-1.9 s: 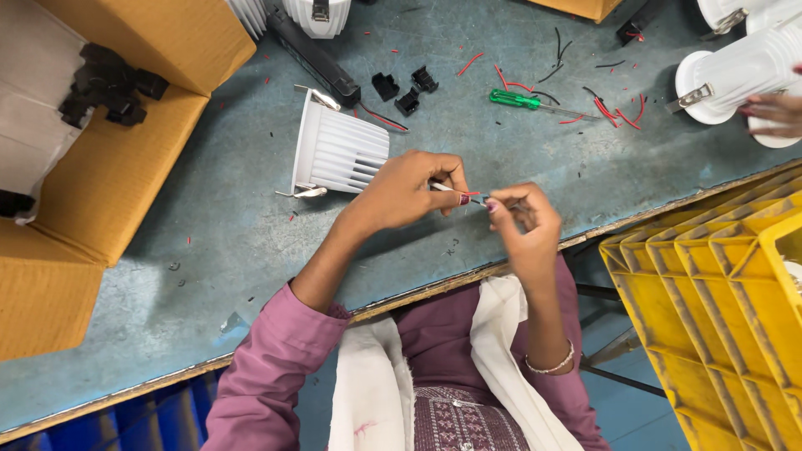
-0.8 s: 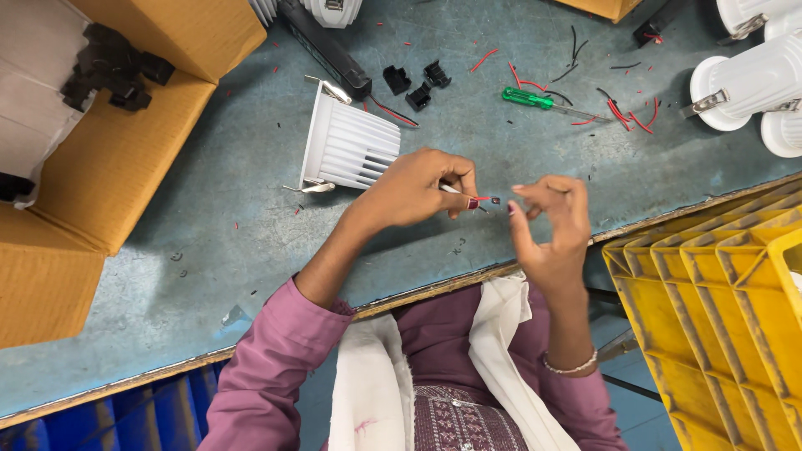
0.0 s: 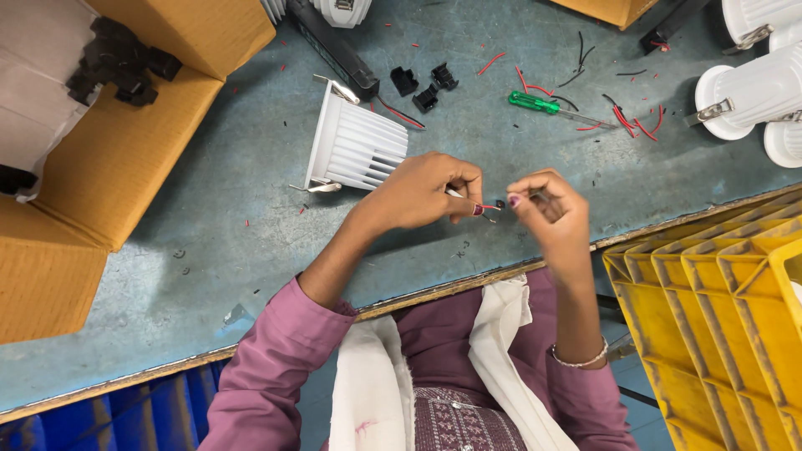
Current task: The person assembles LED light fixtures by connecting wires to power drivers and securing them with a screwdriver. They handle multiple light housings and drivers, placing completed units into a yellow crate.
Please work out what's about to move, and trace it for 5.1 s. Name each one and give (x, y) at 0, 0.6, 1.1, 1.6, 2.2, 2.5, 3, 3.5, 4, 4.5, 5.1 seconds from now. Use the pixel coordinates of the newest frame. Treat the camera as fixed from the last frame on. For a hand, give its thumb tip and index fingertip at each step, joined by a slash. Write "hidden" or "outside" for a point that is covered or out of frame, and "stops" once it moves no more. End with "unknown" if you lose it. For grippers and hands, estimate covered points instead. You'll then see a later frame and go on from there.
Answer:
white downlight with attached driver: (342, 8) (342, 8) (342, 8) (342, 8) (342, 8) (342, 8) (342, 8) outside outside outside outside
left hand: (474, 212)/(467, 211) (473, 212)/(467, 211) (475, 212)/(467, 210) (475, 210)/(468, 209) (484, 195)/(484, 184) (489, 192)/(489, 184) (492, 188)/(494, 179) (475, 188)/(473, 179) (458, 190)/(447, 185) (452, 191)/(443, 183) (448, 192)/(446, 185)
right hand: (514, 202)/(515, 192) (499, 215)/(504, 206) (522, 204)/(530, 210) (509, 210)/(512, 200) outside outside outside outside outside outside outside

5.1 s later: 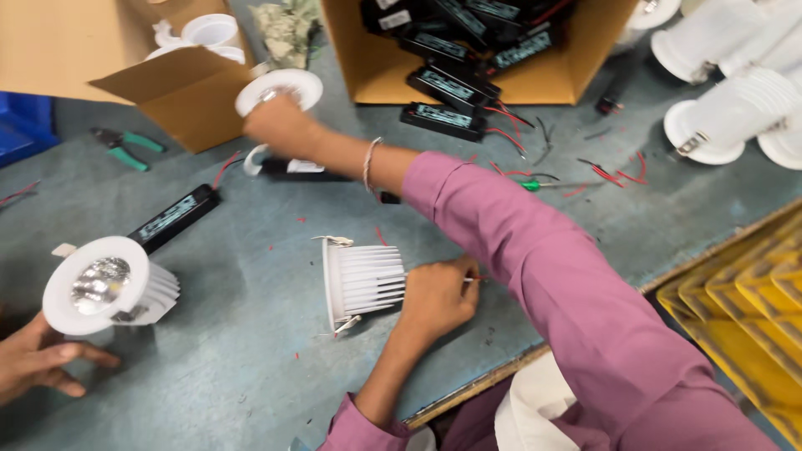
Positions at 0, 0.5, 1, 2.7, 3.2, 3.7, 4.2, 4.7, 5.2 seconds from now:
small white downlight with attached black driver: (279, 103) (194, 245) (192, 235) stops
large white downlight with attached long driver: (647, 10) hidden hidden hidden (63, 391) (98, 370) stops
left hand: (475, 284)/(471, 277) (463, 286)/(455, 283) (451, 286)/(444, 283) (480, 262)/(474, 253) (486, 262)/(479, 249) (475, 274)/(460, 267) (463, 274)/(453, 272) (466, 280)/(458, 276) (484, 268)/(475, 261)
right hand: (258, 133)/(256, 127) (206, 244)/(188, 221) unknown

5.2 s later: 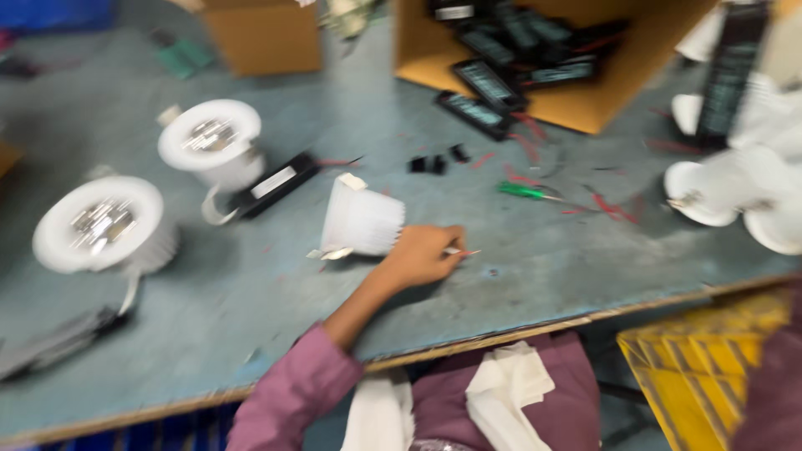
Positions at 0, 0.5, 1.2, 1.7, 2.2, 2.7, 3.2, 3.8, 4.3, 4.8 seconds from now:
green-handled screwdriver: (543, 194) (543, 194) (543, 194) (543, 194) (543, 194) (543, 194) (543, 194) (543, 194) (543, 194) (534, 176)
black LED driver with teal label: (474, 114) (474, 114) (474, 114) (474, 114) (474, 114) (474, 114) (474, 114) (479, 109) (479, 274) (490, 273)
left hand: (463, 257)/(458, 249) (474, 244)/(473, 236) (476, 240)/(471, 233) (467, 240)/(465, 235) (464, 246)/(461, 240) (462, 247)/(460, 241) (463, 239)/(461, 233) (463, 234)/(459, 229) (463, 240)/(460, 235) (455, 270)/(449, 265)

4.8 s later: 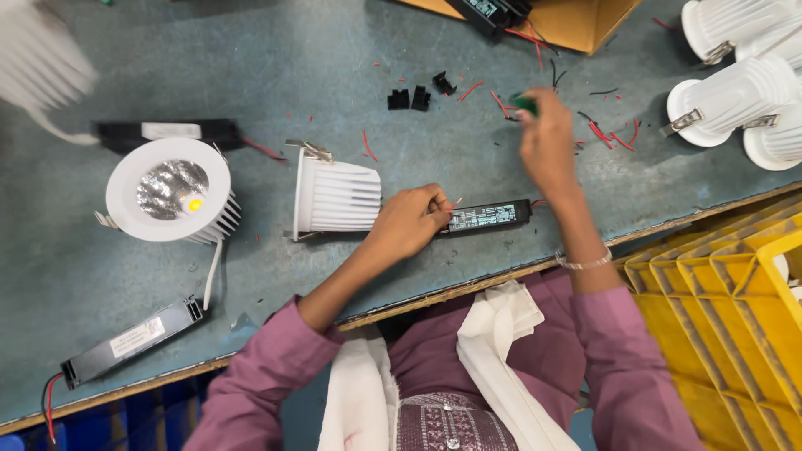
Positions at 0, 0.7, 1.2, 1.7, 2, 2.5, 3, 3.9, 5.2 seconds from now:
green-handled screwdriver: (525, 106) (540, 223) (520, 221) (487, 212) (489, 211) (496, 212) (517, 216) (514, 222) (513, 215)
left hand: (445, 214)/(438, 210) (429, 228)/(426, 218) (430, 226)/(426, 217) (430, 229)/(426, 219) (432, 228)/(426, 219) (434, 225)/(428, 221) (435, 223)/(427, 220) (437, 224)/(431, 220) (437, 237)/(438, 225)
right hand: (524, 113)/(527, 97) (591, 209)/(563, 249) (566, 212)/(550, 244) (525, 200)/(520, 234) (530, 196)/(526, 230) (538, 196)/(530, 229) (561, 197)/(546, 235) (558, 205)/(546, 240) (552, 193)/(540, 234)

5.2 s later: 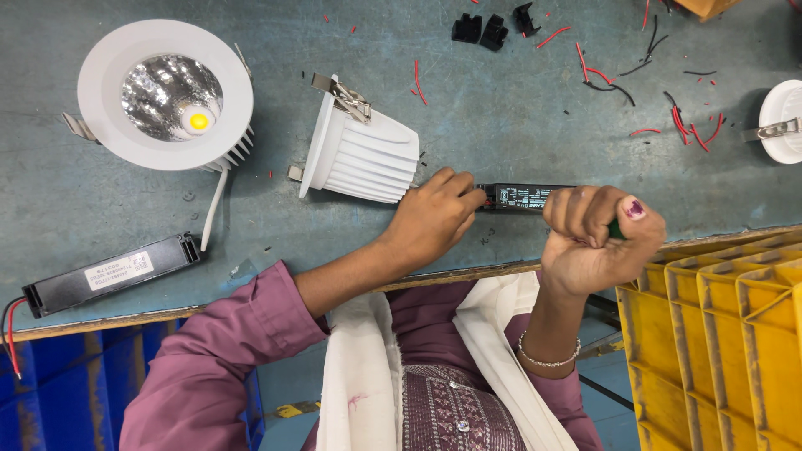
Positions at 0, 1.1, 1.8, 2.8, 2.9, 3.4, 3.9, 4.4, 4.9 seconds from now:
green-handled screwdriver: (586, 224) (593, 221) (596, 218) (588, 90) stops
small black plastic end cap: (466, 28) (466, 28) (466, 28) (461, 33) (460, 36) (480, 123) (494, 141) (482, 186) (482, 179)
left hand: (471, 214)/(475, 202) (478, 209)/(480, 201) (472, 205)/(477, 199) (463, 202)/(477, 187) (464, 201)/(478, 187) (469, 197)/(478, 181) (457, 198)/(470, 177) (453, 195)/(466, 181) (453, 196)/(467, 185)
right hand: (636, 206)/(601, 245) (646, 203)/(609, 239) (649, 200)/(612, 237) (461, 54)/(468, 11) (459, 54)/(463, 21) (494, 137)/(480, 106) (498, 163)/(501, 125) (487, 211)/(489, 172) (489, 203)/(494, 171)

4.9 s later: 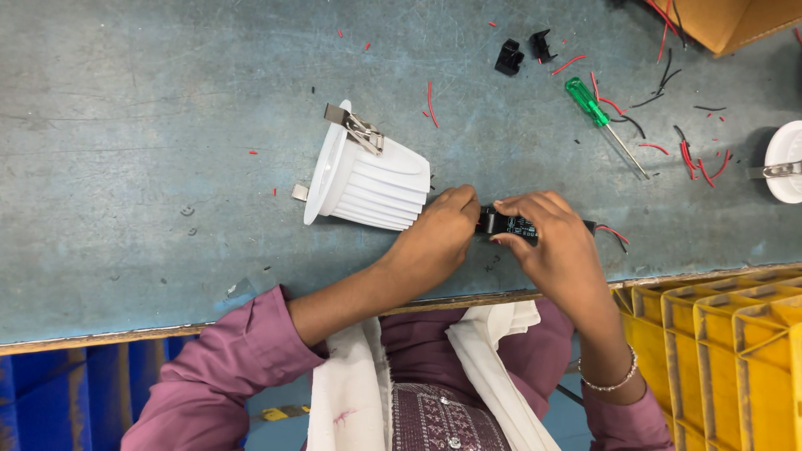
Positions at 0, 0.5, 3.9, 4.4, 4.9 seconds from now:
white ribbed downlight housing: (368, 175) (368, 175) (461, 135) (550, 235) outside
black LED driver with teal label: (534, 227) (532, 229) (526, 280) (590, 314) outside
left hand: (458, 227)/(472, 216) (465, 230)/(466, 216) (478, 190)/(488, 161) unknown
right hand: (495, 239)/(501, 207) (490, 241)/(500, 215) (595, 289)/(532, 244) (640, 341)/(617, 287) outside

